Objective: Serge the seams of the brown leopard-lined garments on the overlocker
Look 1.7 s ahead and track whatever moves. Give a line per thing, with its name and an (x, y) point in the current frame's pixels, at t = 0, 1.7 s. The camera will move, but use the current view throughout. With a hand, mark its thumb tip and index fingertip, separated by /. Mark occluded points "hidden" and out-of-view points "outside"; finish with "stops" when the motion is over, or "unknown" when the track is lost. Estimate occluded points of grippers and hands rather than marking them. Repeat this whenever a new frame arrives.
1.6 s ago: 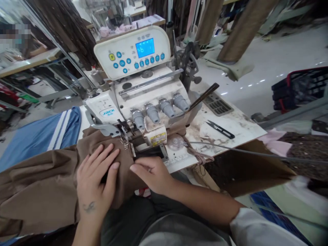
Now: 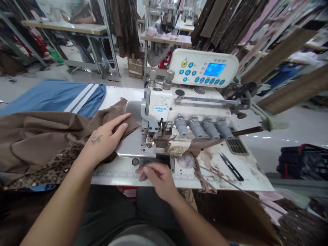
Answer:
left hand: (127, 124)/(128, 115) (74, 142)/(70, 122)
right hand: (143, 167)/(137, 172) (148, 171)/(156, 183)

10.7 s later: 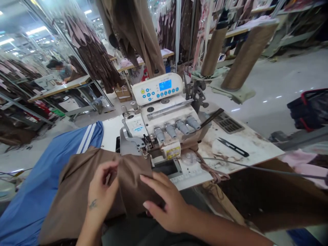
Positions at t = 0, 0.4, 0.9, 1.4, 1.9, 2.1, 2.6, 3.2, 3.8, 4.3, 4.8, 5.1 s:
brown leopard-lined garment: (105, 188) (116, 188) (113, 195) (115, 197) (120, 189) (123, 184) (101, 191) (87, 218) (107, 208) (109, 204) (117, 193) (112, 201)
left hand: (121, 172)/(118, 160) (124, 170)/(113, 180) (123, 167)/(113, 179) (124, 160)/(115, 170) (125, 159)/(114, 168) (122, 153)/(118, 161) (124, 221)/(130, 218) outside unknown
right hand: (144, 207)/(137, 180) (157, 198)/(150, 198) (157, 171)/(153, 177) (152, 185)/(149, 181) (152, 193)/(146, 188) (152, 180)/(151, 184) outside/(135, 217) outside (129, 230)/(127, 220) (129, 233)/(125, 221) (138, 230)/(138, 229) (141, 240)/(141, 243)

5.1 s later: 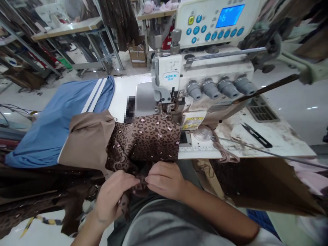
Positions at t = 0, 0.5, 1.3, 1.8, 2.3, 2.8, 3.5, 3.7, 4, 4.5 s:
brown leopard-lined garment: (122, 147) (119, 149) (119, 148) (119, 146) (125, 143) (134, 144) (125, 132) (126, 131) (146, 132) (141, 118)
left hand: (132, 191)/(138, 183) (128, 201)/(134, 205) (126, 198)/(132, 200) (127, 196)/(134, 197) (116, 149)/(121, 146) (150, 124)/(154, 123) (164, 136)/(170, 118) (162, 134)/(166, 120) (157, 115)/(150, 113) (154, 136)/(165, 126)
right hand: (146, 181)/(145, 183) (140, 192)/(139, 194) (145, 187)/(145, 191) (144, 194)/(140, 177) (148, 189)/(151, 189) (159, 172)/(164, 179) (165, 169)/(169, 171) (163, 169)/(169, 171) (164, 149)/(170, 154) (169, 141)/(169, 140)

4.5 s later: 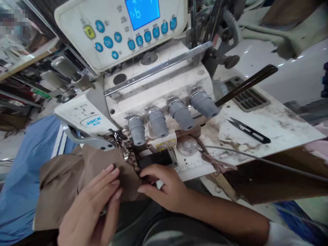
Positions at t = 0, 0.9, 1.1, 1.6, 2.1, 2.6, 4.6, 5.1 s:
brown leopard-lined garment: (87, 178) (71, 190) (69, 190) (67, 192) (70, 189) (75, 192) (70, 207) (71, 205)
left hand: (117, 190)/(121, 180) (116, 187)/(120, 178) (119, 184)/(125, 177) (124, 176)/(127, 171) (128, 180)/(129, 171) (129, 192)/(132, 174) unknown
right hand: (137, 189)/(141, 182) (131, 194)/(135, 204) (135, 193)/(127, 167) (133, 194)/(153, 199) (127, 199)/(147, 201) (133, 205)/(151, 209) (129, 197)/(148, 206) (133, 213)/(156, 220)

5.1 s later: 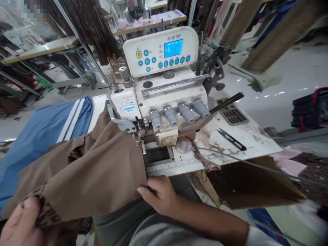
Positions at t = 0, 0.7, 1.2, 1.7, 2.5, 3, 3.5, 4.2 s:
brown leopard-lined garment: (90, 174) (84, 162) (70, 168) (68, 169) (89, 170) (150, 221) outside (131, 172)
right hand: (139, 187)/(155, 196) (137, 189)/(151, 197) (137, 165)/(150, 176) (140, 159)/(135, 165) (149, 153)/(147, 153) unknown

